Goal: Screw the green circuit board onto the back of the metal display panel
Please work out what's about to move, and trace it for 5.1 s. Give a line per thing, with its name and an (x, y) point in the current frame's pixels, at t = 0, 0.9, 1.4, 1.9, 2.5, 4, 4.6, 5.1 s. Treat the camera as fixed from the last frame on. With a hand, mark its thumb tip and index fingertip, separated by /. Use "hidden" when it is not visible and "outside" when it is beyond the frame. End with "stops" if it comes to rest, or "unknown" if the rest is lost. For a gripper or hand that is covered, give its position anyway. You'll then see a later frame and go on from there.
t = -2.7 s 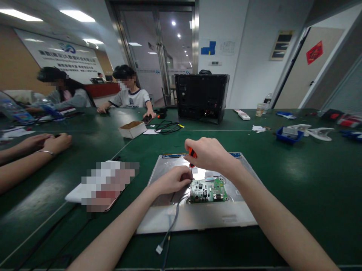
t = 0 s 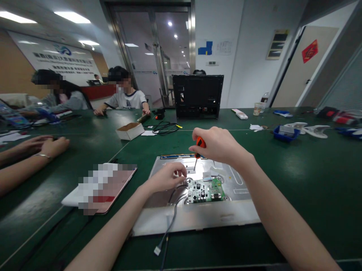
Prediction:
orange and black screwdriver: (199, 149) (197, 155) (198, 169) (187, 176) stops
left hand: (184, 179)/(185, 180) (189, 203)/(190, 204) (188, 203)/(190, 203) stops
right hand: (191, 148)/(195, 142) (189, 155)/(191, 146) (191, 174)/(188, 163) (180, 181)/(179, 172) (181, 180)/(180, 173) (182, 181)/(182, 172) (187, 181)/(181, 176) (186, 181)/(181, 174)

